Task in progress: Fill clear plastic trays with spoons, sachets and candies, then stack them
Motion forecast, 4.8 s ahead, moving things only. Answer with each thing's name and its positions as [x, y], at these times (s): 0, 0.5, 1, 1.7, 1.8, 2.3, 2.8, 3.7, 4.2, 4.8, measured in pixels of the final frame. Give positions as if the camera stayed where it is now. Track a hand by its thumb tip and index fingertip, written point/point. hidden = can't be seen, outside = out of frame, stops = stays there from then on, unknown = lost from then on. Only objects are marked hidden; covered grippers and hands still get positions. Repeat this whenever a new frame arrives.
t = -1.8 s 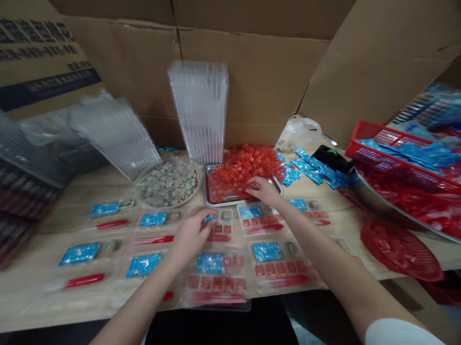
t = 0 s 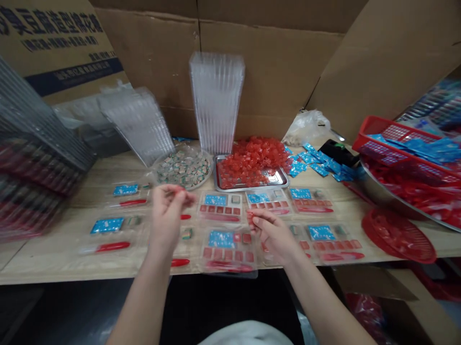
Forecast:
red wrapped candy: [251, 218] [241, 241] hidden hidden hidden hidden hidden hidden hidden hidden
red wrapped candy: [171, 195] [193, 230] [214, 262] [216, 250] [215, 244] [230, 253] [235, 250] [245, 259] [242, 259] [235, 238]
left hand: [188, 195]/[182, 191] [240, 246]/[243, 244] [217, 267]/[217, 257] [218, 255]/[215, 248] [217, 249]/[212, 243] [231, 257]/[233, 255] [237, 255]/[231, 249] [241, 261]/[237, 265] [236, 263]/[236, 267] [227, 266]/[235, 266]
right hand: [253, 219]/[249, 213] [248, 240]/[244, 235] [226, 240]/[219, 234] [241, 240]/[236, 232] [242, 240]/[239, 228] [247, 241]/[244, 234] [238, 253]/[238, 248] [250, 269]/[246, 261] [247, 263]/[246, 253] [234, 238]/[233, 239]

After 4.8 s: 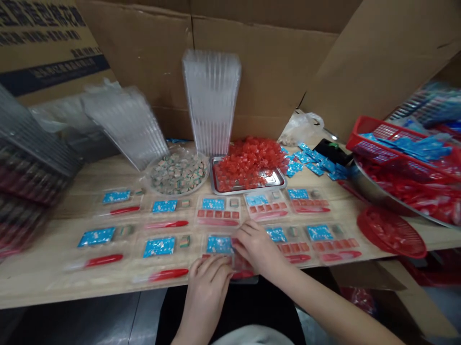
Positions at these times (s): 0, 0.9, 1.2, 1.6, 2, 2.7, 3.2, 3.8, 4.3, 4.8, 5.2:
clear plastic candy insert tray: [228, 245] [228, 245] [228, 245] [228, 245] [245, 241] [227, 268] [189, 271] [155, 262] [158, 267] stops
clear plastic candy insert tray: hidden hidden hidden hidden hidden hidden hidden [161, 218] [161, 218] [161, 211] [219, 239]
left hand: [228, 274]/[236, 274] [228, 273]/[233, 275] [227, 273]/[233, 275] [228, 272]/[233, 275] [219, 261]/[226, 264] [208, 256]/[195, 230] [140, 260]/[153, 247] [144, 256]/[132, 241] [152, 274]/[160, 254] [159, 204]/[164, 203] [233, 271]/[241, 267]
right hand: [233, 244]/[233, 245] [222, 240]/[224, 245] [229, 228]/[222, 229] [222, 243]/[222, 243] [283, 241]/[266, 219] [253, 272]/[246, 266] [223, 257]/[222, 253] [200, 268]/[191, 264] [207, 250]/[197, 246] [244, 220]/[238, 219] [246, 186]/[242, 188]

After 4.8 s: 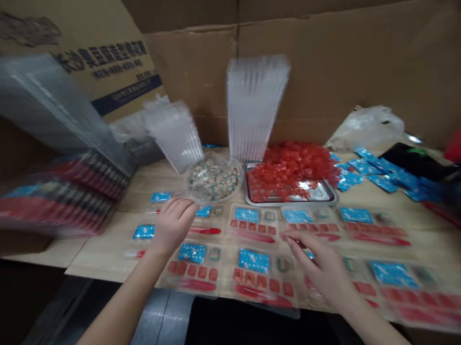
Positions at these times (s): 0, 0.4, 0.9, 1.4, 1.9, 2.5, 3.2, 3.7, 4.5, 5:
clear plastic candy insert tray: [197, 218] [255, 260] [262, 267] [269, 267] [264, 270] [260, 270] stops
red wrapped candy: hidden hidden [277, 195] [299, 246] [283, 276] hidden hidden hidden hidden hidden
red wrapped candy: hidden hidden hidden hidden hidden [293, 206] [286, 296] hidden hidden hidden
left hand: [197, 212]/[201, 212] [273, 303]/[282, 300] [254, 281]/[259, 270] [271, 289]/[272, 276] [256, 305]/[265, 299] [252, 294]/[262, 283] [272, 302]/[267, 293] [258, 307]/[268, 306] [257, 303]/[267, 301] [258, 303]/[267, 303]
right hand: [285, 244]/[277, 240] [284, 201]/[279, 202] [281, 196]/[278, 191] [302, 258]/[295, 242] [291, 271]/[281, 261] [294, 207]/[292, 202] [291, 292]/[284, 281] [267, 281]/[262, 274] [265, 284]/[265, 284] [290, 197]/[286, 196]

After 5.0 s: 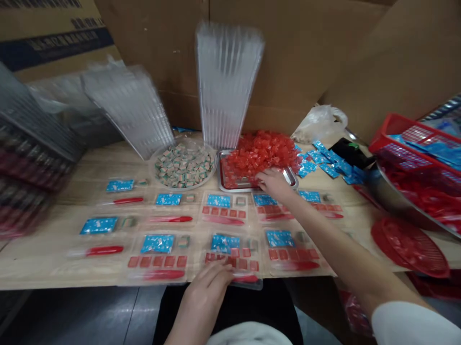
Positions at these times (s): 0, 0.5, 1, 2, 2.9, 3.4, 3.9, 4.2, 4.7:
red wrapped candy: [254, 181] [240, 248] [235, 279] hidden hidden hidden hidden hidden hidden
red wrapped candy: hidden hidden hidden hidden [243, 217] [282, 251] [283, 256] [288, 268] [286, 274]
left hand: [226, 278]/[234, 277] [230, 254]/[232, 244] [236, 284]/[232, 279] [212, 278]/[221, 274] [244, 222]/[245, 207] [288, 255]/[278, 255] [285, 259]/[286, 266] [293, 269]/[290, 280] [295, 283]/[286, 291]
right hand: [261, 181]/[257, 180] [246, 242]/[246, 244] [232, 277]/[238, 278] [226, 262]/[219, 258] [248, 218]/[242, 222] [287, 242]/[281, 248] [290, 254]/[288, 262] [293, 264]/[296, 274] [307, 248]/[296, 254]

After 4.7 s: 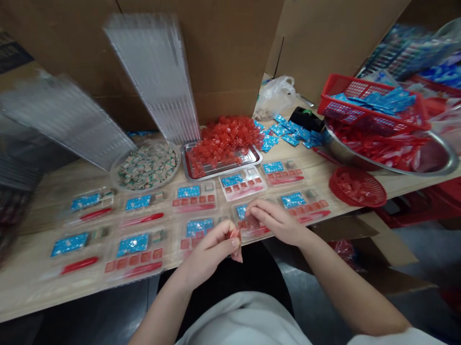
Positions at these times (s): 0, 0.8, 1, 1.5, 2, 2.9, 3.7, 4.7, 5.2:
red wrapped candy: [234, 234] [245, 230] [240, 224] [236, 218] [221, 235] hidden hidden hidden hidden
left hand: [240, 238]/[235, 247] [248, 233]/[245, 240] [239, 227]/[239, 230] [233, 217]/[232, 221] [218, 233]/[222, 238] [181, 265]/[187, 257] [180, 262]/[186, 255] [177, 266]/[182, 258] [165, 252]/[170, 254]
right hand: [255, 208]/[250, 217] [271, 202]/[270, 205] [351, 174]/[347, 177] [364, 183]/[374, 184] [255, 224]/[247, 220] [189, 224]/[191, 223] [201, 172]/[203, 174] [175, 246]/[175, 242] [238, 232]/[213, 217]

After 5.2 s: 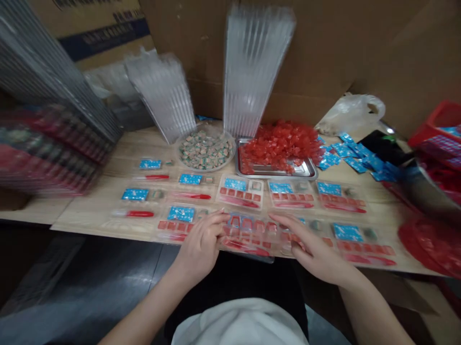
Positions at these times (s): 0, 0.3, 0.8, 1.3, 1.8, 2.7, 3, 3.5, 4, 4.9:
clear plastic candy insert tray: [252, 228] [226, 224] [192, 185] [188, 187] [187, 186] [187, 187] [178, 180] [186, 187] stops
left hand: [219, 234]/[224, 237] [204, 232]/[200, 221] [171, 181]/[167, 177] [174, 197]/[172, 184] [158, 205]/[163, 193] [175, 200]/[166, 192] [168, 195]/[143, 190] [184, 175]/[189, 171] [182, 210]/[189, 195] [131, 144]/[137, 146]
right hand: [290, 243]/[269, 219] [261, 225]/[253, 214] [212, 185]/[214, 173] [212, 198]/[206, 190] [214, 194]/[207, 194] [205, 186]/[200, 181] [202, 189]/[196, 180] [211, 202]/[202, 193] [205, 204]/[198, 194] [220, 187]/[218, 190]

